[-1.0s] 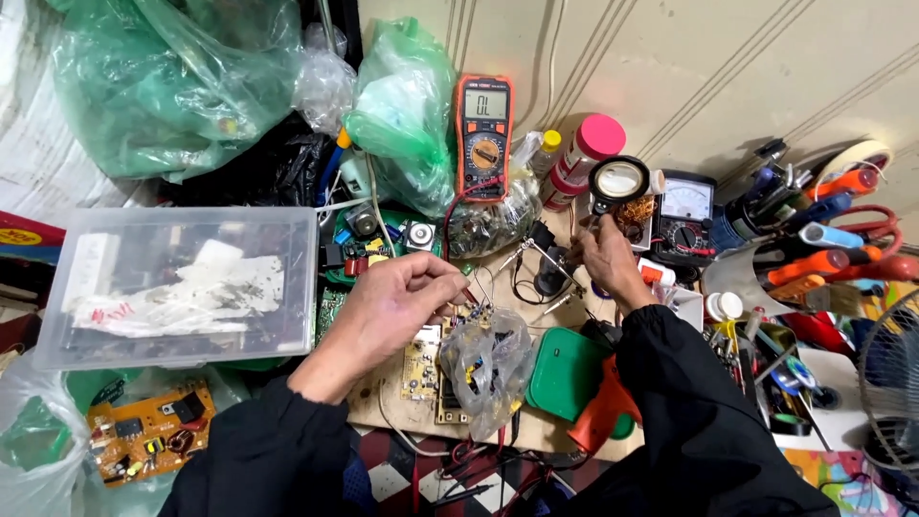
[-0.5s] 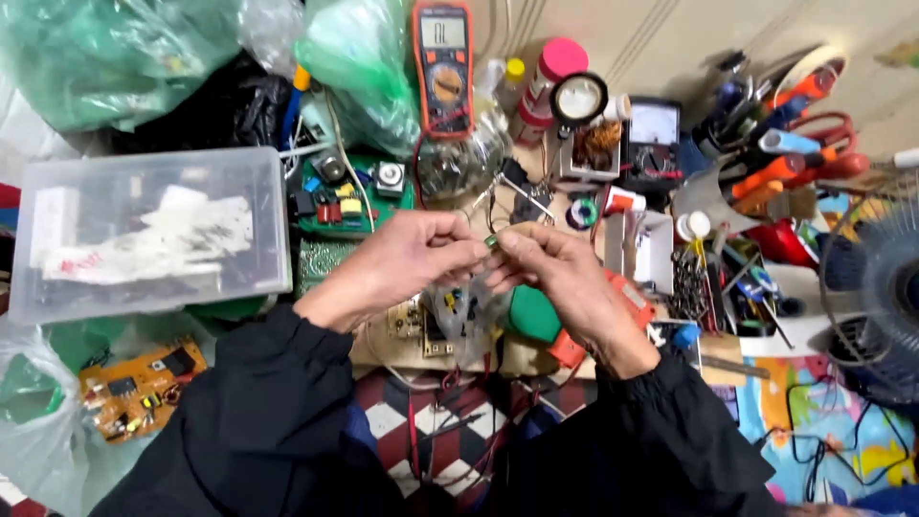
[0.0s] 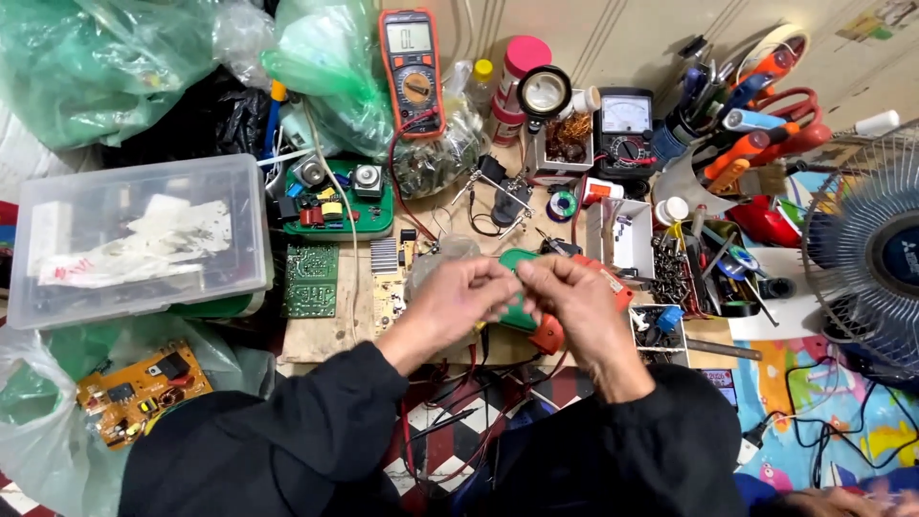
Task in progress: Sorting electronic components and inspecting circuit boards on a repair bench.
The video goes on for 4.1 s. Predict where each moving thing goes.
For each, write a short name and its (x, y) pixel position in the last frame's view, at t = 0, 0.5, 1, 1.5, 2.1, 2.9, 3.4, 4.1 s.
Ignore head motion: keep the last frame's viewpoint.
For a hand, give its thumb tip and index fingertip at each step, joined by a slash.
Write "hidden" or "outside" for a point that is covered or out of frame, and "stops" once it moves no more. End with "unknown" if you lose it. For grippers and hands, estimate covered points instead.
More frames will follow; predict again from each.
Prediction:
small green electronic component: (487, 271) (516, 310) hidden hidden (515, 286) (515, 286) hidden hidden
clear plastic bag of assorted components: (442, 267) (442, 267) (444, 294) (441, 289) (426, 282) (447, 293) stops
left hand: (508, 288)/(511, 290) (520, 326)/(509, 306) (430, 290)/(379, 266) (412, 289)/(388, 293) (392, 279)/(397, 263) (406, 284)/(410, 272) (409, 280)/(417, 267) (422, 281)/(426, 261)
right hand: (521, 265)/(520, 278) (526, 296)/(530, 316) (513, 283)/(515, 295) (497, 242)/(482, 229) (450, 289)/(430, 293) (450, 301)/(443, 284) (470, 304)/(476, 293) (470, 293)/(472, 288)

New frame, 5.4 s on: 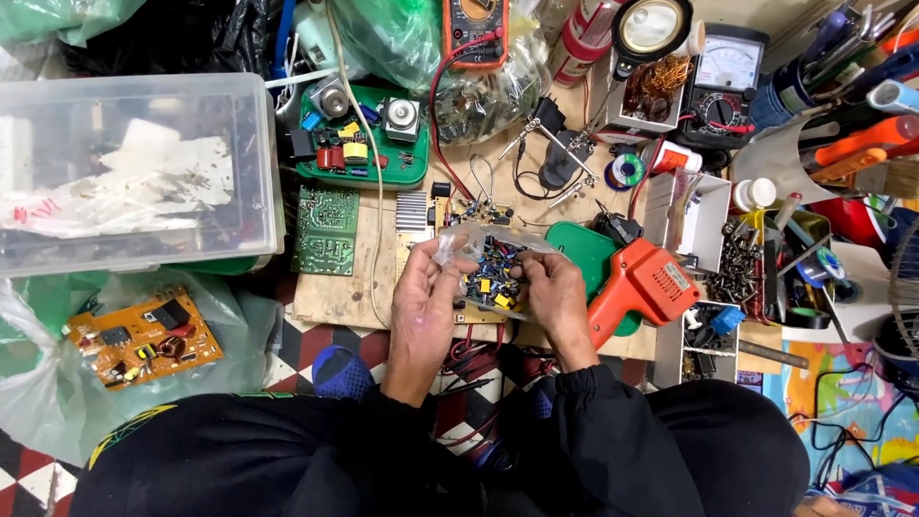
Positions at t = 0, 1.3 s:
left hand: (454, 269)/(463, 239) (447, 291)/(447, 260)
right hand: (529, 262)/(520, 261) (488, 308)/(482, 284)

